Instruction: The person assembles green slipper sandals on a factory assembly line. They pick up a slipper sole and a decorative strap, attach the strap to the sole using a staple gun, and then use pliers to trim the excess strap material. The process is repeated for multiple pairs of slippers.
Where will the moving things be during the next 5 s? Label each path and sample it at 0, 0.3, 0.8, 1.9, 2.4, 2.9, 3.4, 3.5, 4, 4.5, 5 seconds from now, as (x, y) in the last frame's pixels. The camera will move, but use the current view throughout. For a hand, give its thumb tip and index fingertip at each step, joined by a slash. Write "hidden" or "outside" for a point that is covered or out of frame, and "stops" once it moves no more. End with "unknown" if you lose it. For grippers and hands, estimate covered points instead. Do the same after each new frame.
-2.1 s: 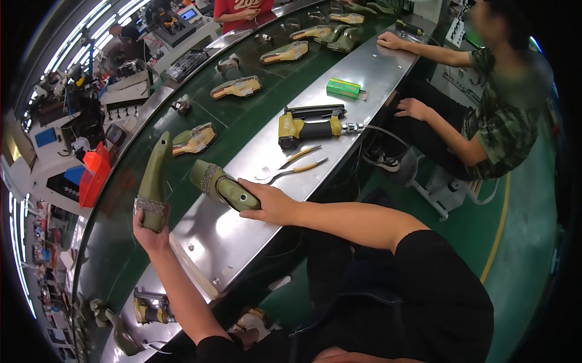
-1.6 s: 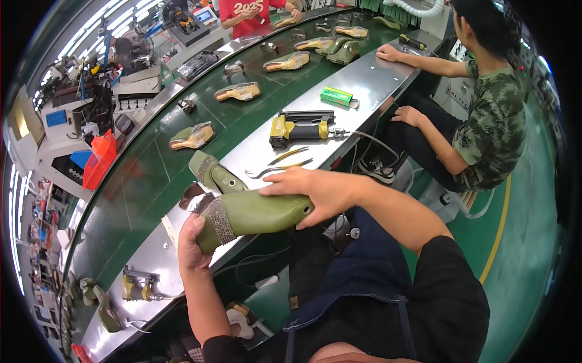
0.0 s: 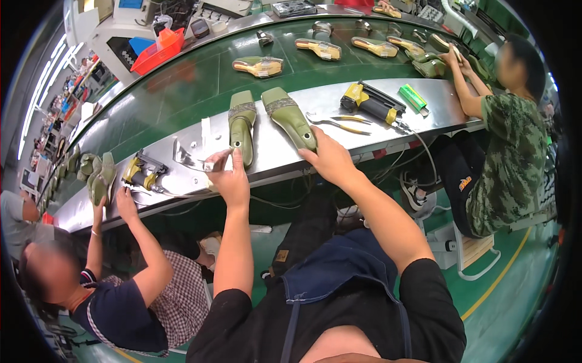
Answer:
green shoe last with glitter-band sandal: (288, 118) (290, 123) (290, 123) (292, 123) (348, 203) (368, 252) (370, 249) (371, 247) (370, 249) (371, 255) (374, 251)
shiny metallic strap: (193, 159) (280, 131) (308, 122) (295, 123) (340, 185) (372, 235) (364, 224) (365, 223) hidden hidden hidden
left hand: (239, 150)/(230, 152) (271, 171)/(263, 173) (286, 154)/(284, 139) (281, 139)/(286, 113) (328, 217)/(341, 176) (378, 254)/(369, 244) (376, 239)/(374, 243) (376, 238)/(374, 243) (378, 240)/(376, 243) (381, 247)/(377, 247) (343, 245)/(337, 230)
right hand: (301, 149)/(313, 127) (303, 154)/(308, 129) (322, 138)/(328, 120) (288, 151)/(301, 122) (355, 202)/(345, 202) (388, 227)/(388, 221) (375, 212)/(374, 212) (376, 212)/(375, 212) (378, 211)/(376, 211) (383, 218)/(380, 215) (384, 216)/(381, 216)

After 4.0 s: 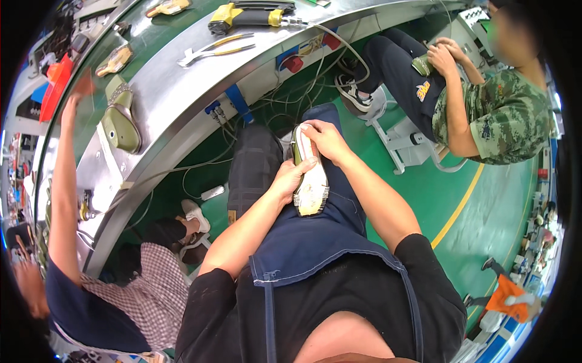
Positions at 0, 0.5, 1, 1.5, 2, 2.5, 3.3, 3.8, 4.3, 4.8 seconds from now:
left hand: (313, 159)/(316, 162) (322, 166)/(320, 166) (278, 177)/(265, 163) (257, 288)/(253, 286) (243, 295)/(245, 290) (243, 299)/(244, 293) (246, 296)/(245, 294) (249, 296)/(250, 293) (248, 301)/(249, 295) (240, 302)/(243, 296)
right hand: (302, 126)/(304, 126) (312, 132)/(310, 129) (314, 129)/(313, 129) (315, 126)/(313, 125) (303, 126)/(300, 127) (309, 120)/(306, 128) (310, 125)/(305, 133) stops

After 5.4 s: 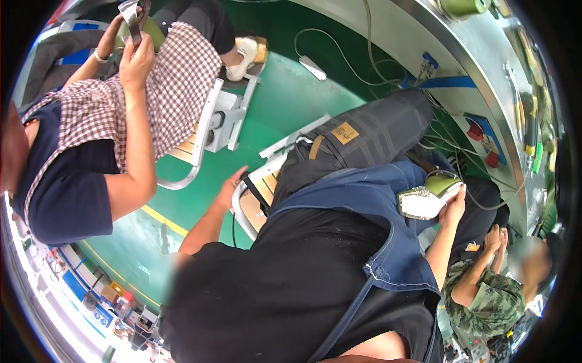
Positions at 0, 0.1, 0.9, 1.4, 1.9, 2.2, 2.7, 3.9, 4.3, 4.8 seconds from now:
green shoe last with glitter-band sandal: (429, 197) (429, 199) (426, 195) (422, 194) (415, 184) (418, 188) stops
shiny metallic strap: hidden hidden hidden hidden hidden (452, 174) (450, 176) (448, 178) (447, 176) (432, 171)
left hand: (249, 187)/(247, 169) (252, 191)/(250, 171) (247, 183)/(249, 174) (233, 176)/(234, 161) (438, 169)/(440, 149) (447, 178)/(446, 167) (449, 177)/(451, 170) (449, 175)/(447, 171) (444, 175)/(444, 169) (426, 201)/(419, 183)
right hand: (463, 187)/(454, 181) (461, 187)/(453, 180) (460, 186)/(452, 181) (457, 186)/(450, 185) (447, 180)/(445, 172) (448, 189)/(446, 179) (451, 186)/(453, 179) (449, 184)/(449, 179) (448, 182)/(445, 178) (427, 188)/(418, 180)

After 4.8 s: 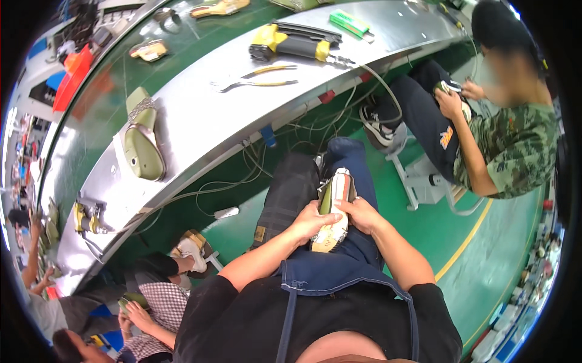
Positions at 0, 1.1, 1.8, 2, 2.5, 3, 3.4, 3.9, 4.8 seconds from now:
yellow-handled pliers: (252, 79) (344, 152) (368, 210) (368, 209) (364, 212) (355, 210) (361, 215) (353, 196) (354, 197)
left hand: (340, 216)/(333, 204) (339, 215)/(329, 206) (337, 214)/(328, 206) (337, 214)/(328, 206) (338, 213)/(329, 205) (342, 190)/(333, 209) (341, 194)/(323, 206) (342, 201)/(325, 201) (340, 211)/(329, 185)
right hand: (336, 202)/(330, 203) (356, 173)/(352, 161) (382, 224)/(380, 216) (381, 223)/(379, 217) (370, 223)/(374, 220) (369, 226)/(371, 215) (372, 224)/(366, 207) (358, 208)/(355, 179) (367, 206)/(364, 202)

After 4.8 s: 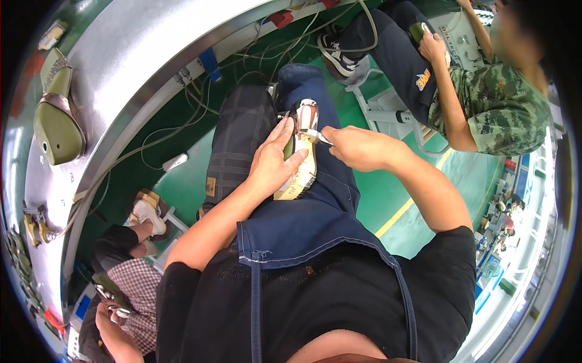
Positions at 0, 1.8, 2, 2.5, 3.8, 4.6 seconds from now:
yellow-handled pliers: (322, 137) hidden hidden hidden hidden outside
yellow and black staple gun: outside outside outside (356, 128) (355, 80) outside
left hand: (304, 153)/(290, 121) (302, 135)/(288, 116) (300, 136)/(287, 121) (302, 134)/(285, 120) (311, 152)/(290, 124) (313, 137)/(307, 137)
right hand: (339, 149)/(333, 143) outside outside (373, 158)/(366, 140) (374, 119)/(365, 92) (200, 5)/outside

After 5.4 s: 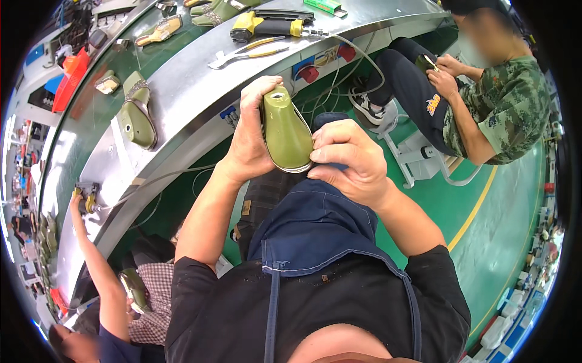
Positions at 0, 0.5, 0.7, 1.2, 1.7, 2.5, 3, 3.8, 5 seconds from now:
green shoe last with glitter-band sandal: (137, 112) (137, 112) (137, 112) (137, 112) (137, 112) (137, 112) (137, 112) (110, 78) (113, 90)
green shoe last with glitter-band sandal: (286, 132) (293, 136) (298, 171) (298, 177) (300, 178) (304, 165) (167, 73) (124, 69) (124, 74)
shiny metallic strap: (293, 169) (297, 165) (295, 150) (297, 157) (307, 187) (211, 113) (160, 75) hidden hidden
green shoe last with tan sole: (108, 83) (108, 83) (108, 83) (108, 83) (108, 83) (108, 83) (108, 83) (108, 83) (89, 99)
green shoe last with tan sole: (159, 31) (159, 31) (159, 31) (159, 31) (159, 31) (159, 31) (159, 31) (159, 31) (148, 43)
left hand: (305, 143)/(276, 83) (307, 168)/(287, 100) (312, 184)/(299, 134) (294, 160)/(294, 142) (321, 198)/(293, 148) (323, 191)/(292, 139) (163, 118)/(122, 115) (121, 88)/(106, 92) (104, 97)/(94, 112)
right hand: (309, 176)/(315, 157) (308, 170)/(319, 155) (305, 151)/(312, 146) (305, 163)/(308, 150) (316, 188)/(307, 142) (312, 169)/(303, 123) (179, 100)/(182, 63) (129, 90)/(127, 60) (147, 52)/(157, 40)

